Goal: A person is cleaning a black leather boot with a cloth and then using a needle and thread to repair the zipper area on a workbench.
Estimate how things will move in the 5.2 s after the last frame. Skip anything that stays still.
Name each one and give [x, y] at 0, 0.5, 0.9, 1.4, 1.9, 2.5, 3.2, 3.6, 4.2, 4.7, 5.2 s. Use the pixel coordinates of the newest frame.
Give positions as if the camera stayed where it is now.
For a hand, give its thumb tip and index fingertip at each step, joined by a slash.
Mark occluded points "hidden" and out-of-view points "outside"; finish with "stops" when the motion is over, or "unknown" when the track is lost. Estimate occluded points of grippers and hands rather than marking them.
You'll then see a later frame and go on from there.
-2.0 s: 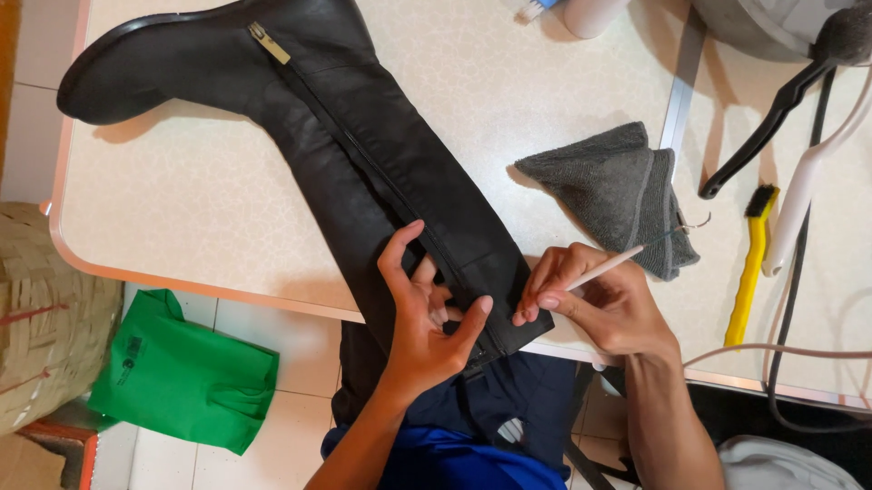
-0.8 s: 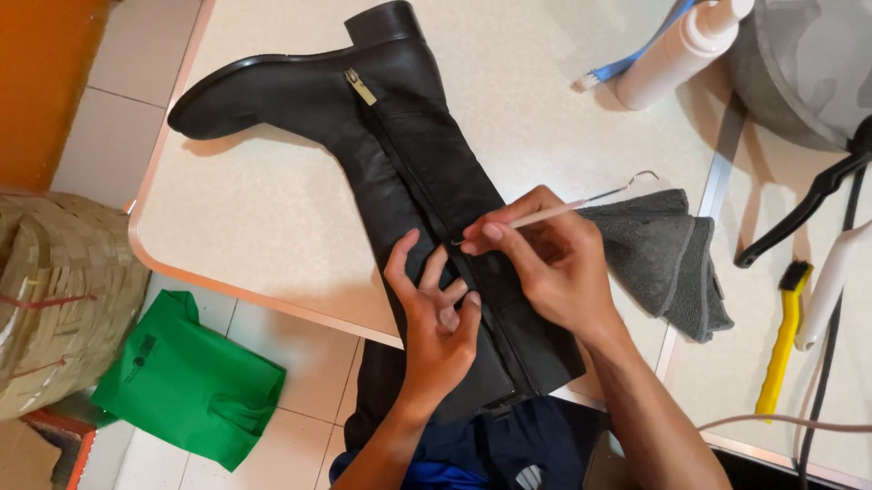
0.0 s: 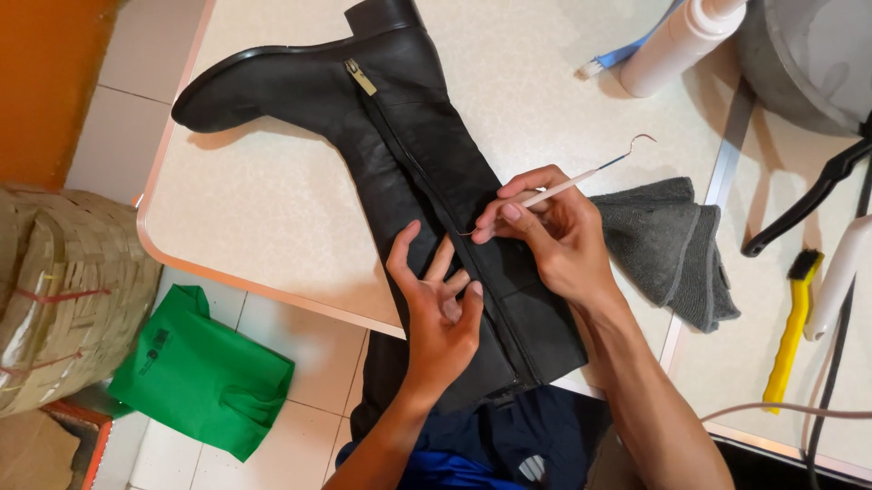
white double-ended hook pick: [555, 189] [557, 194] [561, 197] [596, 190] [631, 177] [617, 147] [634, 147] [552, 175] [538, 179] [479, 230] [487, 230]
left hand: [471, 289]/[412, 222] [475, 286]/[402, 221] [476, 284]/[397, 221] [464, 264]/[387, 208] [424, 220]/[402, 177] [396, 171]/[350, 118] [557, 311]/[513, 211] [483, 205]/[484, 143] [396, 188]/[361, 132] [419, 221]/[391, 166] [406, 142]/[366, 110]
right hand: [506, 203]/[498, 192] [504, 209]/[497, 203] [503, 214]/[497, 207] [538, 201]/[532, 196] [580, 172]/[575, 169] [583, 167]/[608, 133] [582, 166]/[603, 134] [535, 193]/[536, 170] [523, 217]/[515, 183] [484, 255]/[470, 229] [498, 254]/[475, 228]

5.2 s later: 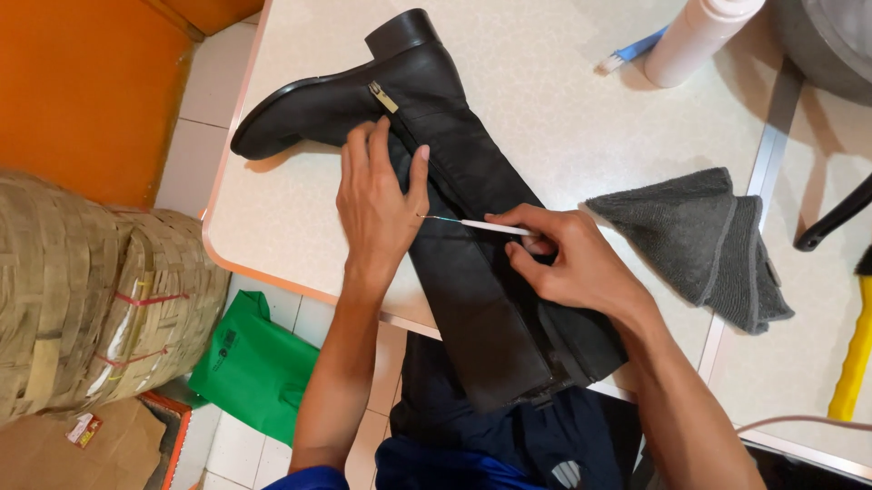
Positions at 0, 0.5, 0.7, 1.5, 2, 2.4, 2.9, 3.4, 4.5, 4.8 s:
black leather boot: [444, 180] [446, 182] [447, 182] [467, 197] [464, 193] [468, 194] [467, 195] [463, 201] [437, 209] [436, 212]
white double-ended hook pick: [504, 229] [502, 239] [498, 250] [534, 187] [557, 172] [557, 135] [514, 145] stops
grey cloth: [695, 241] [695, 241] [695, 241] [695, 241] [695, 241] [695, 241] [734, 245] [633, 196] [438, 170] [431, 180]
left hand: [424, 149]/[387, 122] [393, 120]/[398, 125] [393, 121]/[401, 126] [418, 135]/[426, 144] [425, 138]/[426, 130] [443, 160]/[426, 128] [433, 147]/[424, 131] [420, 131]/[395, 109] [391, 101]/[405, 84] [396, 106]/[408, 105]
right hand: [514, 252]/[490, 228] [519, 262]/[493, 242] [519, 270]/[491, 257] [547, 218]/[511, 206] [564, 190]/[573, 152] [578, 184]/[572, 165] [610, 199]/[617, 181] [670, 159]/[680, 163] [464, 121]/[452, 103] [410, 122]/[429, 91]

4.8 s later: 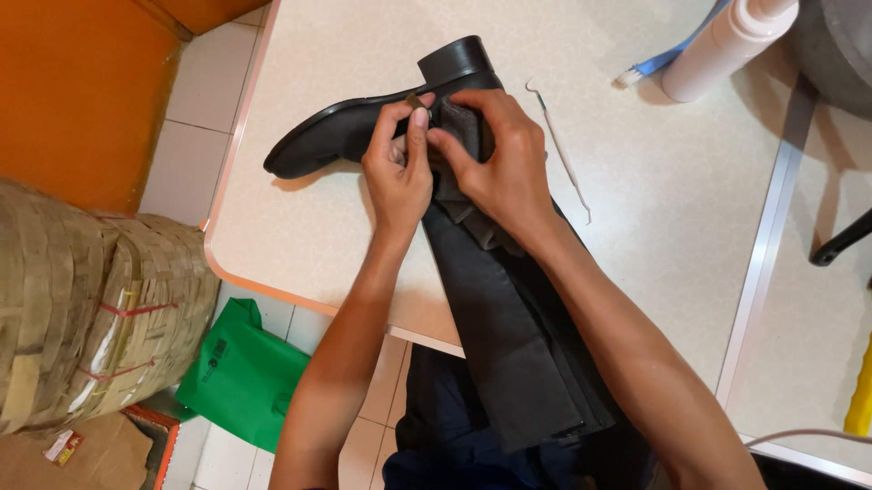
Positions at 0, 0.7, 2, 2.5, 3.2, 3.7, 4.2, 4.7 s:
grey cloth: [470, 197] [467, 212] [474, 215] [478, 218] [472, 220] [470, 225] [479, 230] [519, 252]
left hand: [419, 116]/[428, 115] [418, 118]/[430, 108] [416, 120]/[425, 121] [418, 122]/[428, 118] [417, 120]/[428, 104] [417, 122]/[428, 107] [426, 126]/[429, 109] [438, 130]/[412, 107]
right hand: [433, 133]/[453, 102] [454, 133]/[434, 124] [477, 155]/[459, 157] [482, 165]/[468, 164] [460, 150]/[448, 146] [462, 157]/[445, 156] [479, 169]/[463, 168] [496, 197]/[471, 195]

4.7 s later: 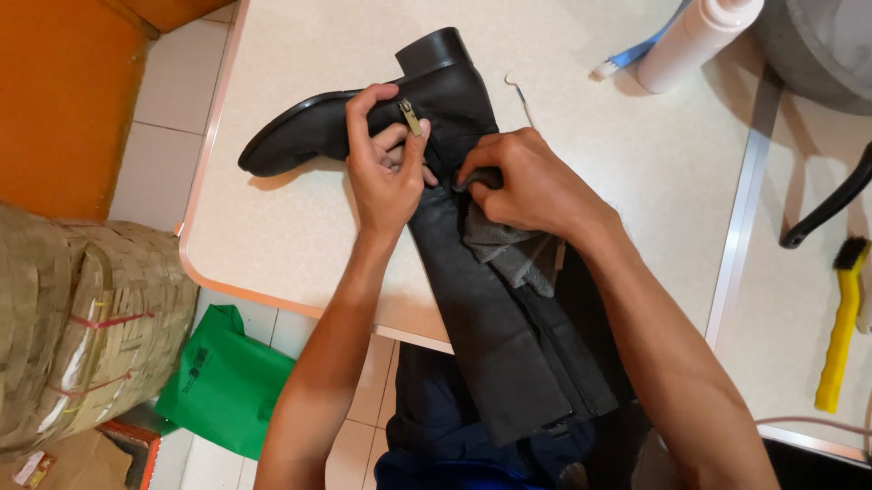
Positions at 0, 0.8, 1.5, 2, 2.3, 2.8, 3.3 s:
left hand: [422, 122]/[396, 98] [430, 129]/[410, 96] [433, 129]/[413, 96] [445, 145]/[421, 88] [444, 148]/[420, 88] [446, 148]/[423, 92] [445, 167]/[426, 88]
right hand: [482, 189]/[457, 187] [478, 183]/[459, 183] [491, 186]/[474, 198] [465, 171]/[455, 163] [488, 203]/[472, 206] [485, 203]/[464, 202] [478, 167]/[482, 156]

